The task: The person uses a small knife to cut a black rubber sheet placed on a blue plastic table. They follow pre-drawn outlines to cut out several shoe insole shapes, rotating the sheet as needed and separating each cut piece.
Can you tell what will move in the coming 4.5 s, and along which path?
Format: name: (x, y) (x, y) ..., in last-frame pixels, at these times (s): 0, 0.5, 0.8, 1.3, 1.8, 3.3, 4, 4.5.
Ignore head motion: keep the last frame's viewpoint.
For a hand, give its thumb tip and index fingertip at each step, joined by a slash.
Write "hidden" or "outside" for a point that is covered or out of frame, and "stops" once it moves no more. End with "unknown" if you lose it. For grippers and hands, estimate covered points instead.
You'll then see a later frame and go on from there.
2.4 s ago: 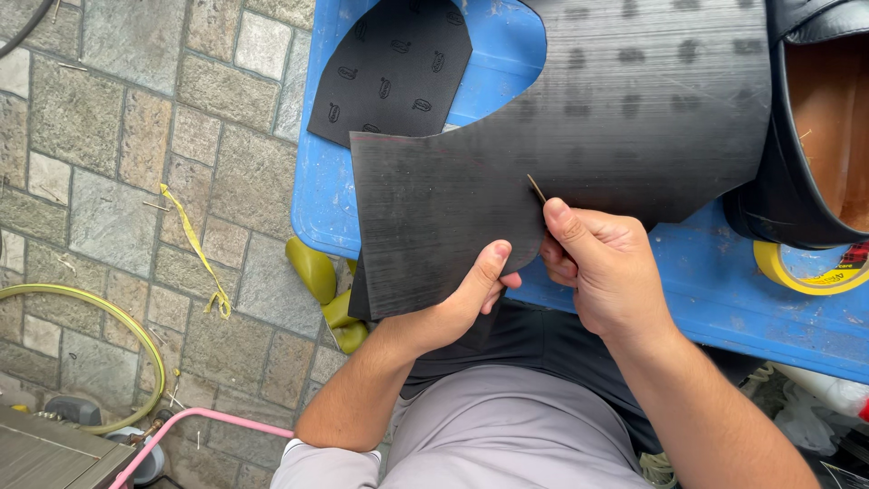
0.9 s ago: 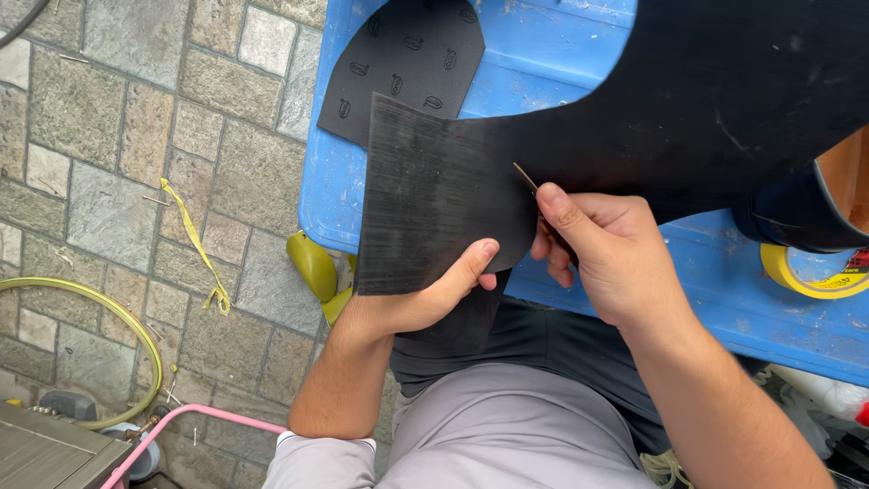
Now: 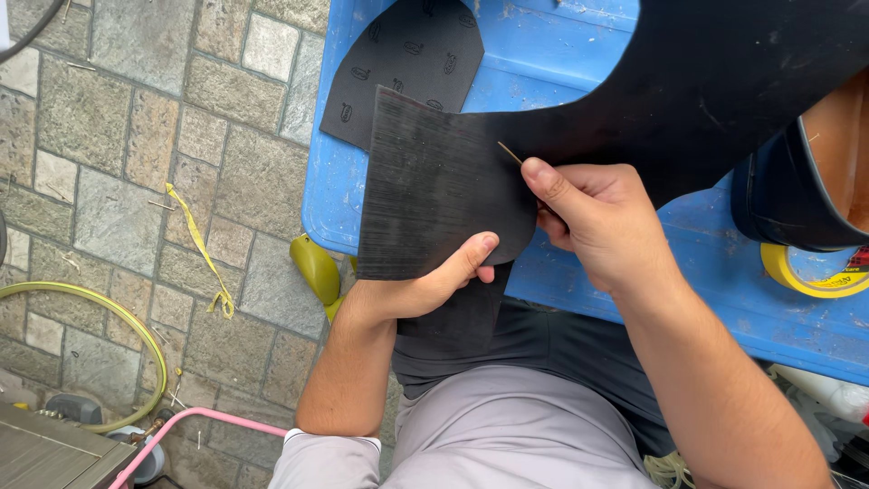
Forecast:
large black rubber sheet: (713, 102) (707, 89) (715, 83) (723, 78) (711, 86) (651, 77) stops
plain black rubber sole piece: (441, 187) (439, 184) (439, 185) (440, 183) (443, 185) (438, 178) (439, 175) (435, 166)
small red-handled snips: (517, 160) (520, 165) (505, 153) (506, 146) (505, 143) (499, 123) (505, 126) (512, 135)
left hand: (489, 236)/(486, 238) (489, 239)/(484, 240) (488, 240)/(484, 235) (491, 241)/(485, 238) (492, 244)/(486, 251) (481, 243)/(476, 257) (475, 240)/(479, 240) (454, 201)/(459, 185)
right hand: (538, 164)/(540, 219) (535, 166)/(528, 213) (524, 157)/(535, 210) (522, 147)/(532, 202) (521, 148)/(532, 205) (515, 124)/(528, 184) (526, 122)/(531, 178) (529, 118)/(527, 175)

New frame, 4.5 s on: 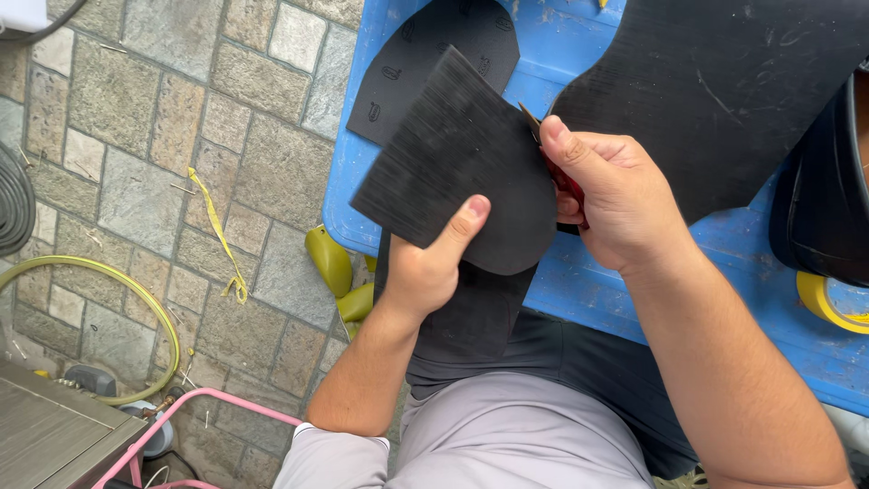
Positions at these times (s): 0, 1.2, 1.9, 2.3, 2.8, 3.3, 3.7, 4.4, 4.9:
plain black rubber sole piece: (459, 166) (458, 172) (460, 171) (453, 165) (453, 170) (429, 193) (393, 127) (347, 43) (406, 91)
small red-handled snips: (540, 139) (532, 125) (541, 131) (534, 132) (526, 126) (497, 145) (495, 159) (532, 109) (551, 100)
left hand: (476, 203)/(482, 186) (473, 207)/(478, 169) (476, 206)/(481, 163) (457, 193)/(476, 163) (459, 205)/(471, 186) (430, 223)/(435, 179) (395, 173)/(399, 148) (319, 49)/(349, 66) (398, 77)/(331, 19)
right hand: (559, 122)/(553, 180) (555, 125)/(541, 174) (555, 116)/(549, 167) (553, 122)/(541, 178) (546, 128)/(534, 176) (513, 151)/(499, 190) (514, 172)/(487, 174) (478, 108)/(509, 128) (494, 105)/(500, 104)

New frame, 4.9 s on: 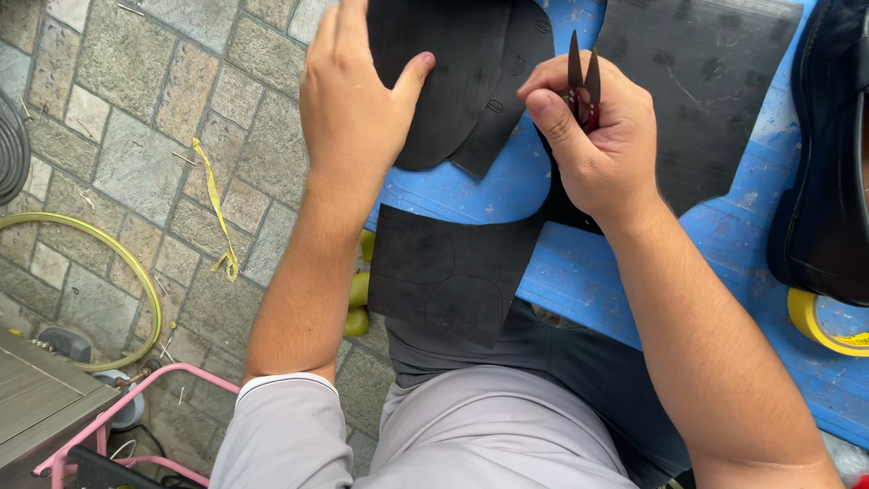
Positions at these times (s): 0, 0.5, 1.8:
large black rubber sheet: (675, 102) (675, 102) (648, 122)
small red-handled snips: (582, 95) (658, 214) (713, 231)
left hand: (428, 60)/outside (395, 213)/(371, 204) (421, 248)/(437, 219)
right hand: (527, 94)/(530, 95) (621, 198)/(648, 219) (674, 213)/(687, 216)

